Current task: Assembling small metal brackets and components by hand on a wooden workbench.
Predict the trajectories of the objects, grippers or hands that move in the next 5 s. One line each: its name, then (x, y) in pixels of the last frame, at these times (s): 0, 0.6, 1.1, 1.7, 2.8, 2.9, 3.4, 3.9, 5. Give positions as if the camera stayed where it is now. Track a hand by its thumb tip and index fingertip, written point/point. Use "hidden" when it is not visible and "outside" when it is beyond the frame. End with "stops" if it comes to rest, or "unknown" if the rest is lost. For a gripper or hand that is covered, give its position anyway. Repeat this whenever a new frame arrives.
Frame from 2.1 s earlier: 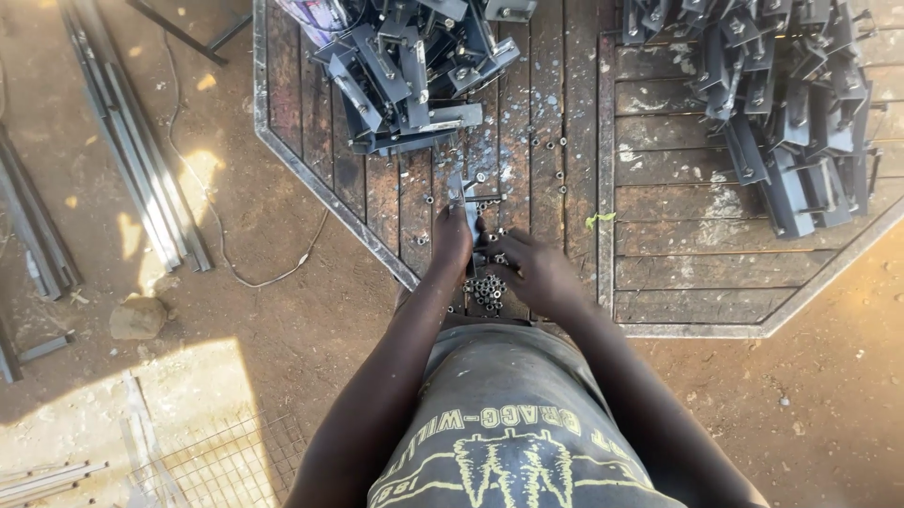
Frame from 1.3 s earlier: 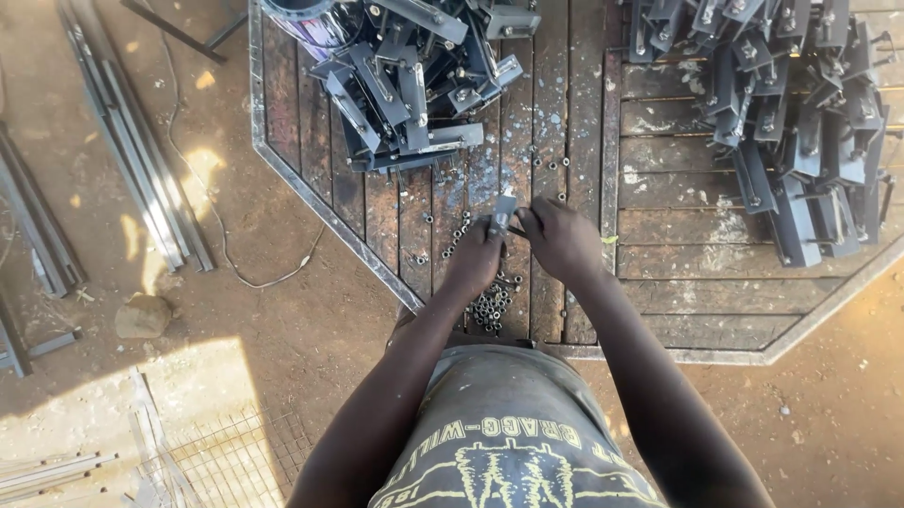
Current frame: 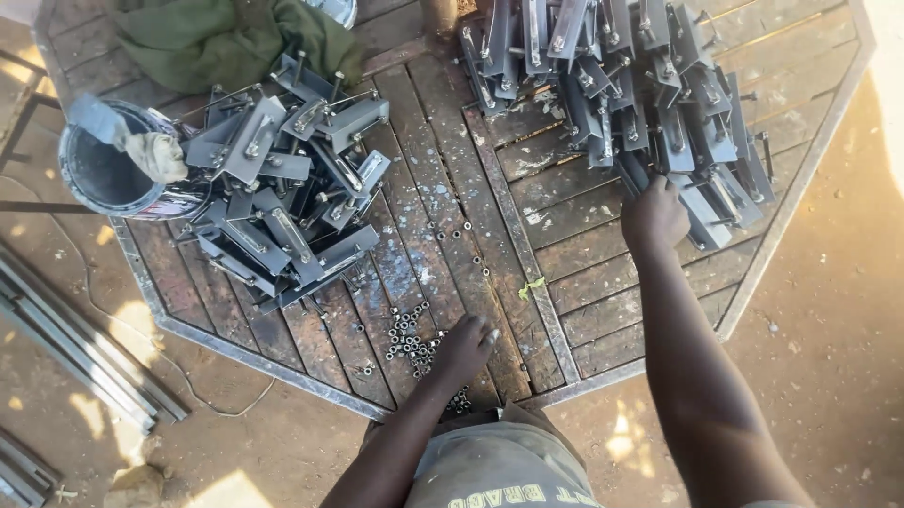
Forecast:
grey metal angle bracket with bolts: (634, 178) (623, 214) (452, 376) (402, 398) (410, 366) (412, 365) (416, 375) (403, 387) (402, 402)
small steel hex nut: hidden hidden hidden (480, 363) (457, 411) (458, 417) (460, 431) (447, 430) (447, 441)
left hand: (497, 338)/(489, 334) (418, 321)/(413, 310) (414, 346)/(473, 342) (347, 381)/(370, 352) (374, 360)/(404, 355) (379, 353)/(404, 348) (390, 357)/(415, 353) (374, 372)/(401, 359) (373, 377)/(412, 368)
right hand: (630, 199)/(655, 188) (611, 244)/(628, 253) (451, 385)/(450, 391) (477, 374)/(470, 357) (461, 418)/(465, 411) (459, 427)/(464, 415) (456, 416)/(465, 440) (445, 420)/(450, 445) (441, 424)/(450, 450)

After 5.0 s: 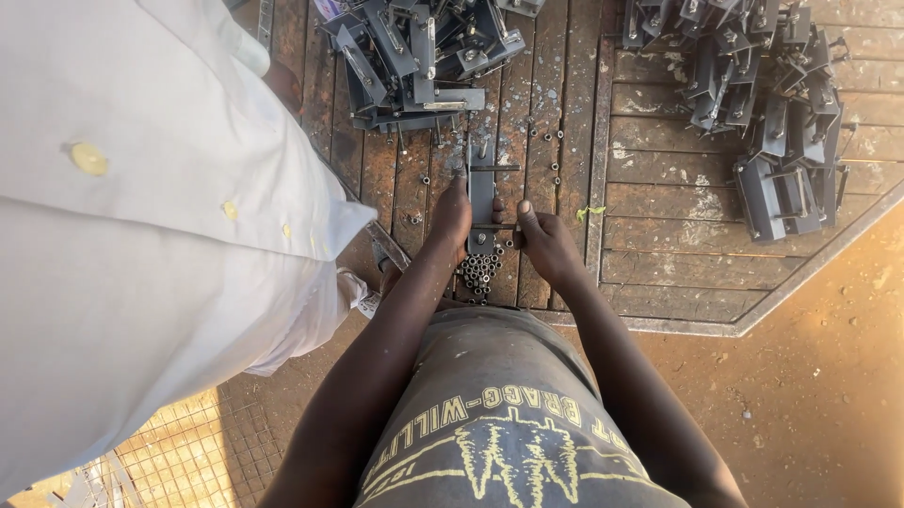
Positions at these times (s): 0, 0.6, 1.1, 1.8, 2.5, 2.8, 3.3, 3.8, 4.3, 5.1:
grey metal angle bracket with bolts: (480, 198) (484, 201) (490, 201) (492, 195) (493, 197) (498, 201) (499, 196) (500, 201) (496, 204) (471, 208)
small steel hex nut: hidden hidden (555, 204) (558, 170) (536, 172) (544, 176) (543, 173) (547, 183) (534, 187) (510, 186)
left hand: (458, 175)/(491, 187) (465, 178)/(498, 194) (468, 182)/(481, 196) (476, 170)/(508, 186) (474, 171)/(508, 191) (485, 173)/(515, 194) (488, 169)/(517, 195) (488, 176)/(519, 199) (486, 179)/(514, 202) (455, 184)/(486, 203)
right hand: (526, 202)/(512, 242) (527, 201)/(516, 231) (557, 201)/(546, 201) (561, 173)/(545, 171) (538, 173)/(546, 173) (549, 164)/(539, 183) (545, 177)/(546, 171) (556, 163)/(536, 207) (534, 183)/(534, 191) (509, 250)/(511, 239)

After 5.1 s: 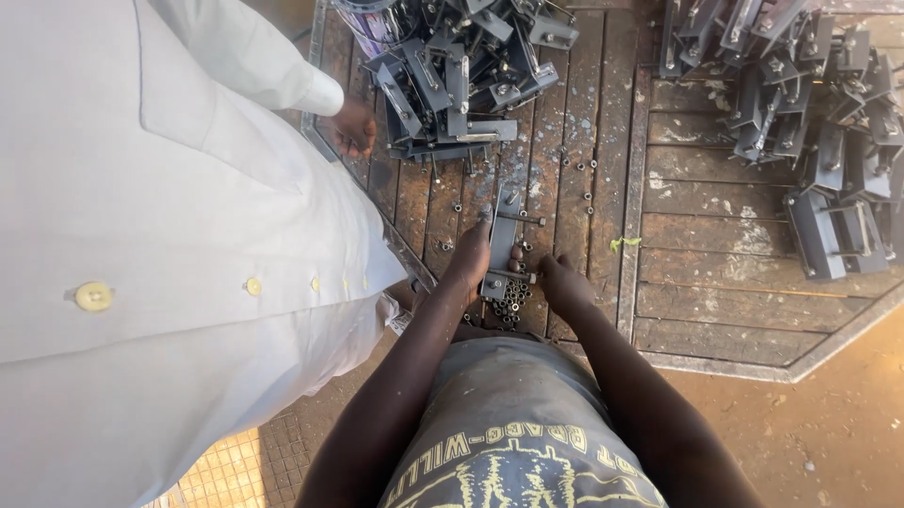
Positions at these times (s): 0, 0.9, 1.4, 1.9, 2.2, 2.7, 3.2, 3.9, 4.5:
grey metal angle bracket with bolts: (501, 243) (512, 231) (517, 230) (519, 229) (516, 229) (519, 230) (520, 229) (480, 234) (474, 217)
left hand: (486, 219)/(516, 238) (512, 211)/(516, 231) (526, 220)/(523, 239) (526, 218)/(528, 240) (525, 223)/(525, 239) (525, 223)/(526, 238) (525, 221)/(524, 235) (486, 214)/(485, 228) (488, 195)/(489, 216)
right hand: (540, 282)/(542, 271) (552, 206)/(549, 187) (546, 198)/(558, 212) (548, 214)/(566, 210) (554, 200)/(557, 213) (550, 214)/(552, 206) (555, 213)/(569, 207) (495, 287)/(495, 270) (513, 261)/(521, 265)

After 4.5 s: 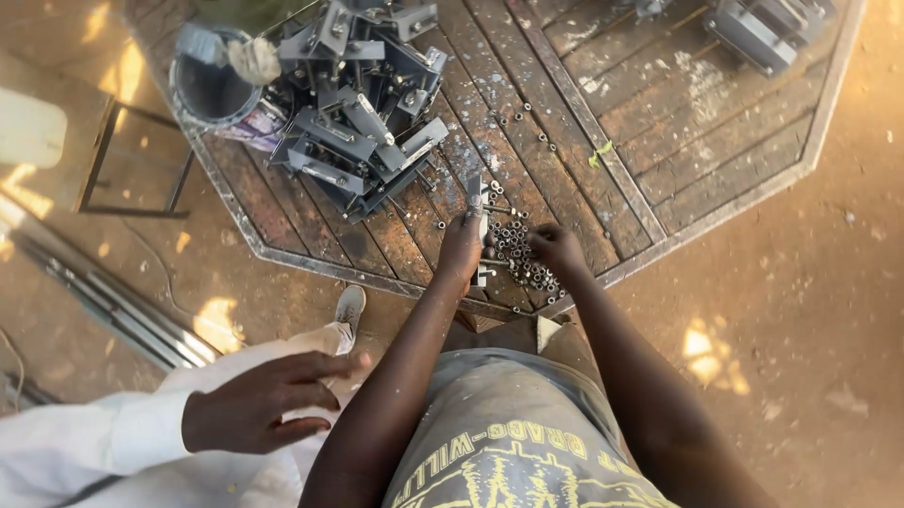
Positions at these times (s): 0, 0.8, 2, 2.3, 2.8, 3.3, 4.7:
grey metal angle bracket with bolts: (477, 229) (479, 280) (507, 182) (500, 179) (496, 198) (484, 197) (501, 193)
left hand: (478, 202)/(487, 217) (471, 261)/(479, 266) (501, 164)/(500, 172) (492, 161)/(494, 171) (488, 180)/(501, 185) (468, 176)/(486, 184) (479, 172)/(506, 181)
right hand: (527, 238)/(534, 234) (529, 253)/(529, 250) (555, 241)/(559, 220) (537, 222)/(549, 234) (554, 226)/(558, 247) (545, 249)/(531, 246) (544, 232)/(545, 215)

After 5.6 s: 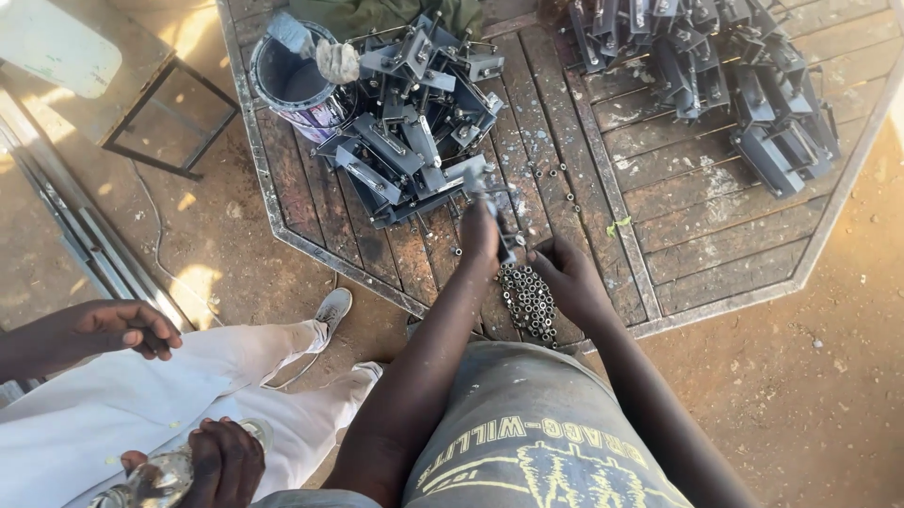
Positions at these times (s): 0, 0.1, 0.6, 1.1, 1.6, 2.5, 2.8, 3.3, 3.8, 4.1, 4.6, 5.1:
grey metal angle bracket with bolts: (489, 214) (446, 194) (354, 132) (364, 144) stops
grey metal angle bracket with bolts: hidden hidden hidden hidden hidden (705, 61) (710, 72) (630, 95) (571, 128) (581, 168) (589, 187) (591, 213)
grey metal angle bracket with bolts: hidden hidden hidden hidden hidden (672, 81) (654, 99) (639, 153) stops
left hand: (480, 199)/(499, 210) (440, 181)/(457, 190) (381, 141)/(365, 152) (586, 175)/(581, 179) (579, 153)/(573, 159) (575, 145)/(566, 153) (580, 153)/(570, 164) (606, 52)/(640, 77) (519, 98)/(555, 102) (539, 127)/(556, 153) (564, 153)/(571, 170) (563, 155)/(617, 192)
right hand: (529, 254)/(532, 258) (532, 247)/(532, 253) (524, 193)/(524, 202) (663, 108)/(673, 111) (677, 28)/(708, 21) (697, 74)/(717, 82) (711, 98)/(718, 96) (659, 119)/(654, 123) (601, 141)/(589, 155) (593, 178)/(588, 198) (599, 215)/(585, 221) (605, 251)/(592, 223)

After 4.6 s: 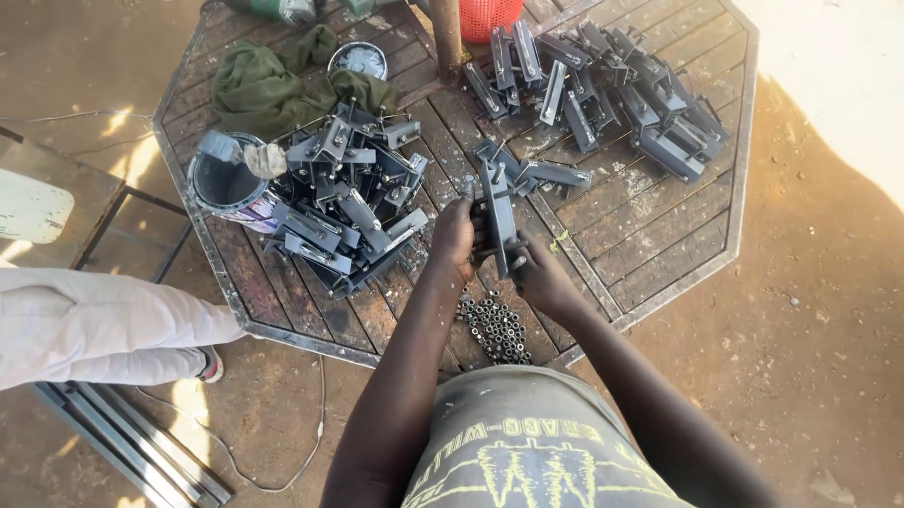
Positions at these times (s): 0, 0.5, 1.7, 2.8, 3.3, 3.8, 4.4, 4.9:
grey metal angle bracket with bolts: (499, 217) (503, 240) (475, 248) (471, 262) (465, 261) (468, 257) (469, 261) (467, 267)
left hand: (470, 194)/(480, 207) (455, 199)/(515, 217) (449, 222)/(484, 232) (450, 244)/(468, 250) (453, 241)/(465, 250) (453, 238)/(458, 248) (458, 240)/(462, 250) (455, 248)/(460, 257)
right hand: (514, 240)/(505, 248) (528, 270)/(513, 248) (549, 259)/(554, 242) (541, 255)/(522, 254) (513, 289)/(501, 273) (513, 297)/(509, 284) (512, 278)/(519, 302) (506, 298)/(517, 302)

